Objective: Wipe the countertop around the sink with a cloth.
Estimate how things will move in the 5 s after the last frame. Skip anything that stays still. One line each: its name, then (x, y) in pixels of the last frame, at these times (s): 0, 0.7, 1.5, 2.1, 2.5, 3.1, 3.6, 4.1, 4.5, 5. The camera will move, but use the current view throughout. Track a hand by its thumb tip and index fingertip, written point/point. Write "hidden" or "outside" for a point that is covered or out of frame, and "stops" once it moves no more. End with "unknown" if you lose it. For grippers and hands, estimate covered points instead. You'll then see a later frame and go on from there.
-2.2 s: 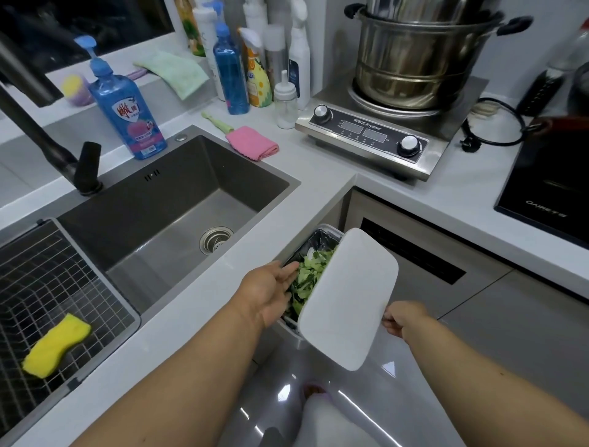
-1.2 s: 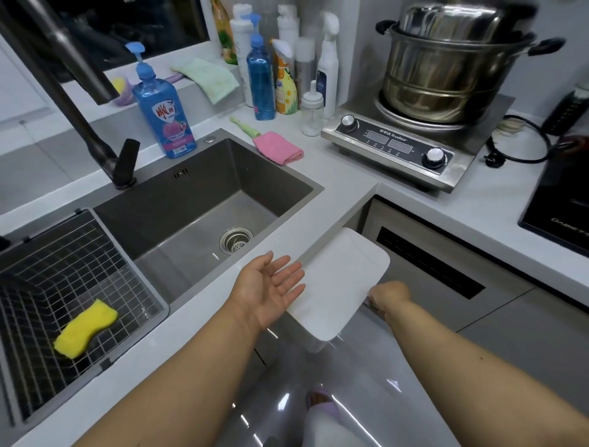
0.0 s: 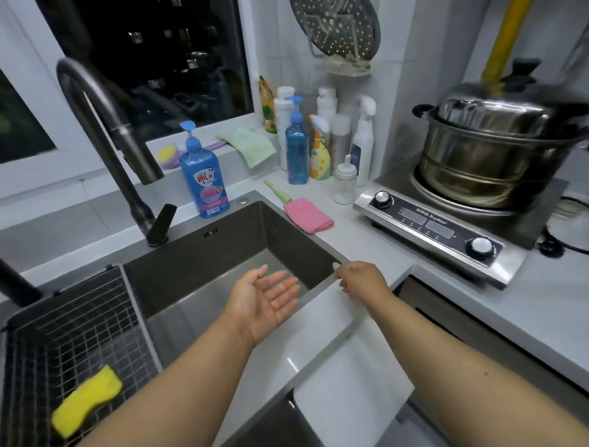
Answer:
pink cloth: (308, 216) (305, 216) (312, 208) (266, 184) (254, 186) (307, 198) (312, 212) (248, 181) (203, 204) (210, 204)
light green toothbrush: (279, 192) (279, 192) (276, 189) (241, 192) (242, 197) (280, 184) (282, 192) stops
blue dish soap pump bottle with pink label: (203, 180) (203, 180) (203, 180) (203, 180) (203, 180) (203, 180) (201, 173) (195, 176) (157, 150) (172, 162)
left hand: (270, 269)/(290, 274) (300, 206)/(307, 217) (289, 192)/(288, 199) (249, 200)/(252, 192) (249, 204)/(242, 193) (285, 184)/(285, 190) (231, 177)/(202, 170) (211, 171)/(185, 163) (174, 147)/(142, 134) (184, 157)/(156, 147)
right hand: (334, 264)/(334, 278) (315, 211)/(321, 214) (308, 215)/(302, 210) (256, 192)/(258, 182) (255, 195)/(250, 184) (304, 205)/(304, 197) (315, 227)/(310, 218) (251, 177)/(249, 184) (203, 220)/(199, 211) (210, 214)/(206, 204)

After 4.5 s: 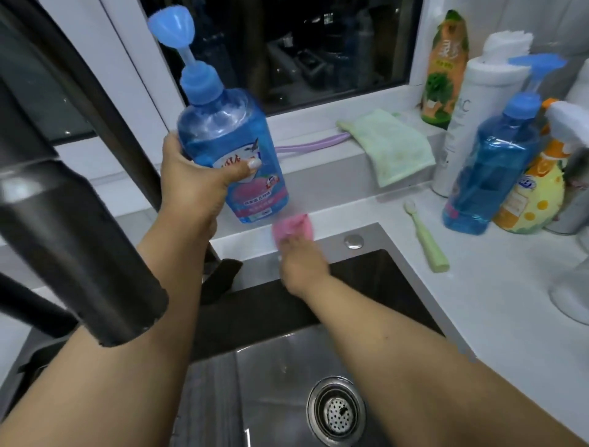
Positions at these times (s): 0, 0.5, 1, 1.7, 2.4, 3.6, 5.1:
pink cloth: (293, 231) (304, 236) (360, 259) (487, 315) (536, 343) outside outside
blue dish soap pump bottle with pink label: (232, 154) (255, 173) (286, 209) stops
left hand: (255, 159)/(207, 126) (273, 174)/(232, 146) (305, 213)/(275, 188) (428, 301)/(415, 271) (459, 367)/(437, 343) outside outside
right hand: (287, 261)/(285, 241) (298, 259)/(297, 236) (366, 261)/(357, 256) (472, 344)/(459, 299) (545, 391)/(502, 325) outside outside

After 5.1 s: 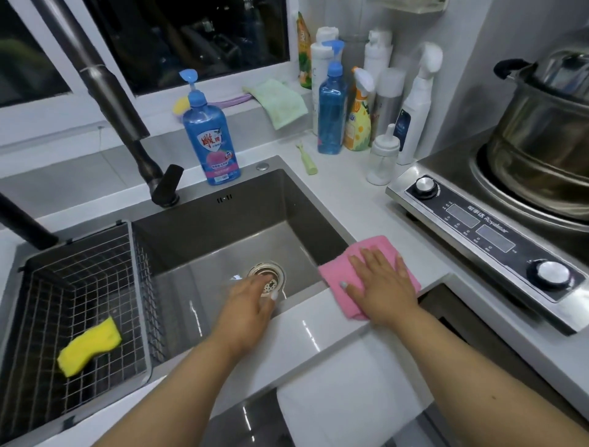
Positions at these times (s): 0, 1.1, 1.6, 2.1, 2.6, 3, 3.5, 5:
pink cloth: (366, 275) (254, 348) (361, 286) (241, 354) (197, 390) outside outside outside
left hand: (276, 290)/(271, 276) (180, 374)/(178, 340) (184, 372)/(185, 344) (160, 382)/(162, 344) outside/(6, 431) outside outside outside
right hand: (344, 281)/(351, 251) (225, 369)/(238, 319) (336, 291)/(346, 260) (216, 375)/(218, 324) (169, 414)/(193, 381) outside outside outside

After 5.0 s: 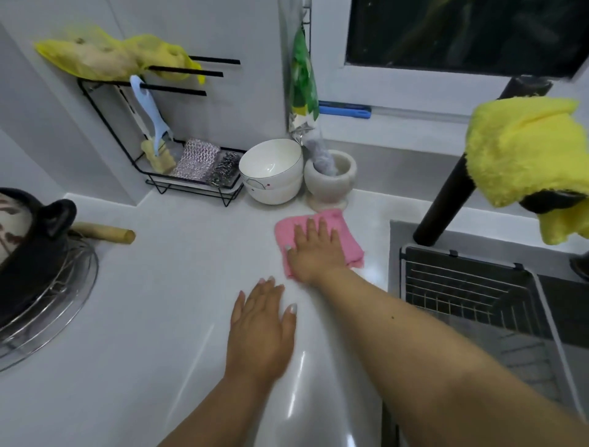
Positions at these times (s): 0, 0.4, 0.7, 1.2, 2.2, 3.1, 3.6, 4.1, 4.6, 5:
pink cloth: (318, 241) (333, 260) (271, 241) (270, 250) outside (190, 437) (311, 283) outside (338, 388) outside
left hand: (290, 305)/(283, 281) (194, 337)/(191, 325) (141, 368)/(141, 355) (137, 366)/(144, 350) (114, 401)/(128, 383) outside/(119, 418) outside/(116, 409) outside/(45, 445) outside outside
right hand: (290, 244)/(298, 220) (315, 270)/(310, 242) (236, 249)/(252, 223) (246, 265)/(245, 236) outside outside/(149, 433) (276, 287)/(286, 258) outside (304, 401)/(306, 353) outside

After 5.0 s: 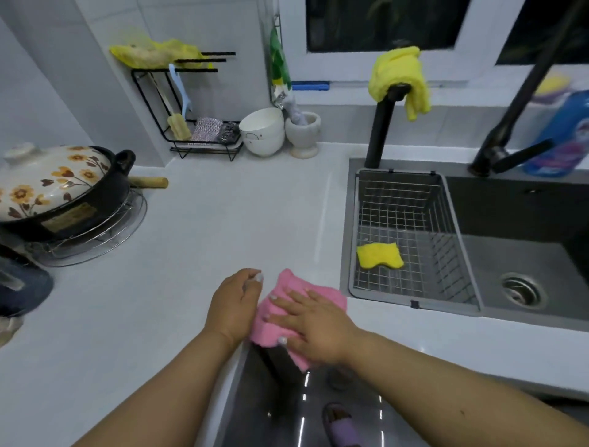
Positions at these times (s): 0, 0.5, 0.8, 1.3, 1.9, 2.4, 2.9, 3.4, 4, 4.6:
pink cloth: (294, 315) (435, 339) (448, 304) (424, 249) (452, 190) (418, 131) (403, 146) (455, 145) (460, 153) (461, 158)
left hand: (255, 274)/(264, 275) (346, 273)/(352, 279) (399, 259)/(405, 272) (386, 233)/(389, 248) (430, 162)/(441, 174) (382, 171)/(365, 162) (377, 179)/(358, 169) (375, 182)/(357, 173) (377, 178)/(358, 169) (374, 181)/(360, 167)
right hand: (279, 335)/(265, 309) (424, 318)/(406, 315) (450, 272)/(416, 274) (479, 205)/(428, 222) (467, 171)/(435, 180) (420, 135)/(409, 125) (394, 158)/(389, 145) (434, 143)/(443, 149) (437, 149)/(446, 156) (445, 157)/(442, 168)

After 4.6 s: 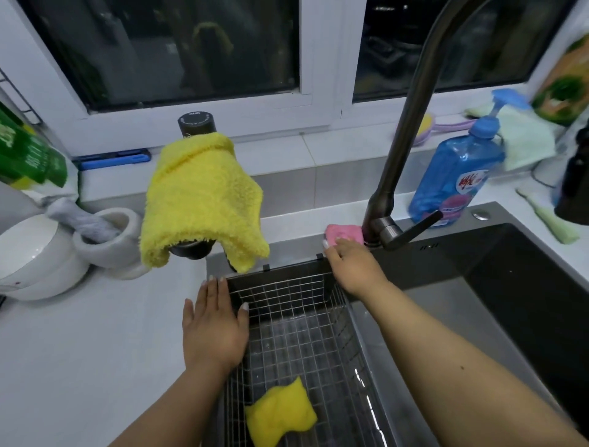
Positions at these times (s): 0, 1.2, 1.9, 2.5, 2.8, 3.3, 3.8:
pink cloth: (344, 236) (369, 408) (482, 427) outside outside outside outside
left hand: (242, 300)/(218, 276) (348, 366)/(360, 376) (470, 374)/(460, 382) outside outside outside outside/(586, 271)
right hand: (325, 243)/(327, 247) (387, 408)/(379, 392) outside outside outside outside outside

